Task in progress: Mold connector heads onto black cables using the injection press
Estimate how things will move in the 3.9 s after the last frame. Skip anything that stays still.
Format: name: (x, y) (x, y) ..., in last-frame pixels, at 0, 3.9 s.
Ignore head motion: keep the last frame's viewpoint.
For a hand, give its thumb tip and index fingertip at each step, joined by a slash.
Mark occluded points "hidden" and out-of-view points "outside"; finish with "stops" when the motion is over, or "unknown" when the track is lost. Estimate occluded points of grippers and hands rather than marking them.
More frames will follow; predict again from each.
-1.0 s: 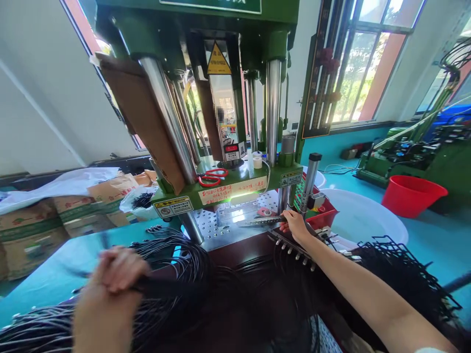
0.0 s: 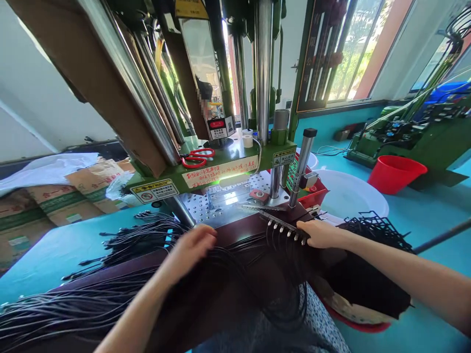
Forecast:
set of black cables with metal plugs: (280, 253) (254, 218)
left hand: (214, 237)/(215, 236) (232, 190)/(231, 191)
right hand: (313, 239)/(304, 235) (237, 190)/(234, 192)

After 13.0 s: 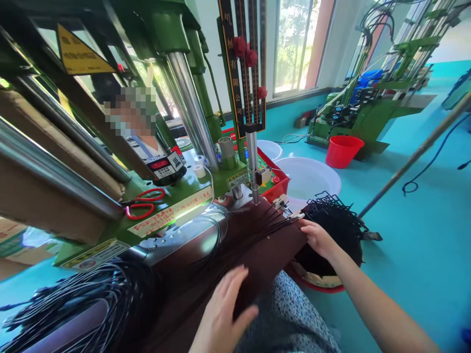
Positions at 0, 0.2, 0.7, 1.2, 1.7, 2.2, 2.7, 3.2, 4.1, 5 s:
slotted metal jig bar: hidden hidden hidden hidden hidden hidden (238, 220) (262, 221) (261, 223) (258, 228)
bunch of black cables with metal plugs: (265, 233) (272, 226) (272, 222) (274, 277) (270, 289) (267, 282) (240, 270) (260, 262) hidden (246, 266)
left hand: (251, 286)/(246, 258) (256, 243)/(250, 226) (257, 238)/(255, 236) (277, 305)/(276, 302) (269, 263)/(281, 274) (267, 252)/(272, 260) (245, 251)/(245, 259) (271, 241)/(268, 251) unknown
right hand: (300, 229)/(292, 221) (295, 220)/(290, 219) (286, 207)/(282, 203) (267, 281)/(256, 290) (246, 261)/(232, 259) (245, 248)/(233, 253) (249, 221)/(244, 219) (276, 230)/(267, 225) (273, 232)/(266, 226) (271, 235)/(263, 231)

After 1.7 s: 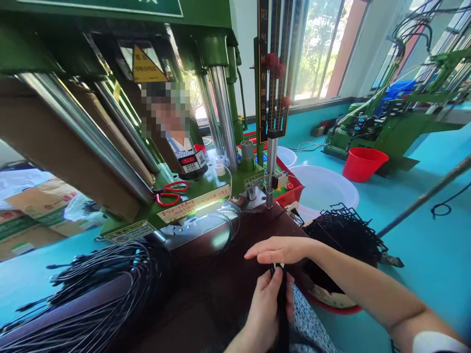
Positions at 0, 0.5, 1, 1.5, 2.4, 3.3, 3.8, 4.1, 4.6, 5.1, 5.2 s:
slotted metal jig bar: hidden hidden (251, 220) (275, 224) (274, 227) (271, 231) stops
bunch of black cables with metal plugs: (280, 289) (276, 283) (250, 267) (270, 263) hidden (257, 264) (263, 265) stops
left hand: (280, 264)/(291, 278) (279, 254)/(282, 263) (257, 249)/(255, 258) (283, 245)/(279, 254) unknown
right hand: (260, 258)/(244, 255) (258, 247)/(245, 250) (261, 223)/(256, 220) (289, 235)/(278, 229) (286, 236)/(278, 230) (283, 239)/(275, 234) stops

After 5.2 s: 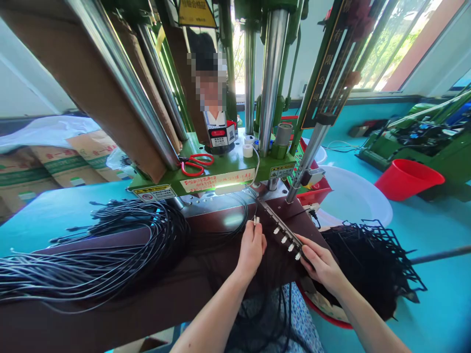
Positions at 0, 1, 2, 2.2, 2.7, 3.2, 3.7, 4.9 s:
slotted metal jig bar: (284, 228) (282, 232) (296, 234) (278, 225) (251, 211) (251, 210) stops
bunch of black cables with metal plugs: (272, 260) (271, 262) (280, 267) (267, 256) (247, 239) (234, 245) hidden (234, 231)
left hand: (262, 222)/(261, 231) (259, 222)/(257, 242) (264, 231)/(262, 238) (270, 259)/(270, 261) (229, 274)/(230, 281) (122, 242)/(125, 244) (149, 245)/(144, 248) (102, 218)/(104, 218)
right hand: (301, 245)/(290, 235) (301, 248)/(288, 239) (316, 249)/(306, 243) unknown

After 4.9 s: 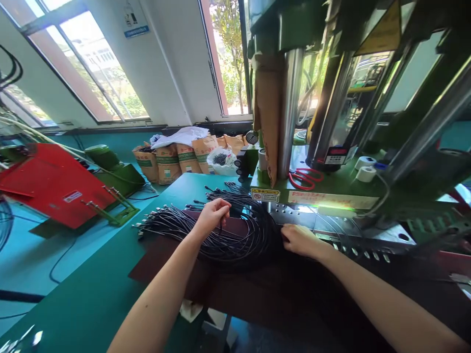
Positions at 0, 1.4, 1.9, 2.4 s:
left hand: (231, 206)/(229, 206) (239, 233)/(244, 239) (237, 238)/(239, 241) (233, 219)/(232, 223)
right hand: (287, 242)/(286, 241) (294, 252)/(290, 253) stops

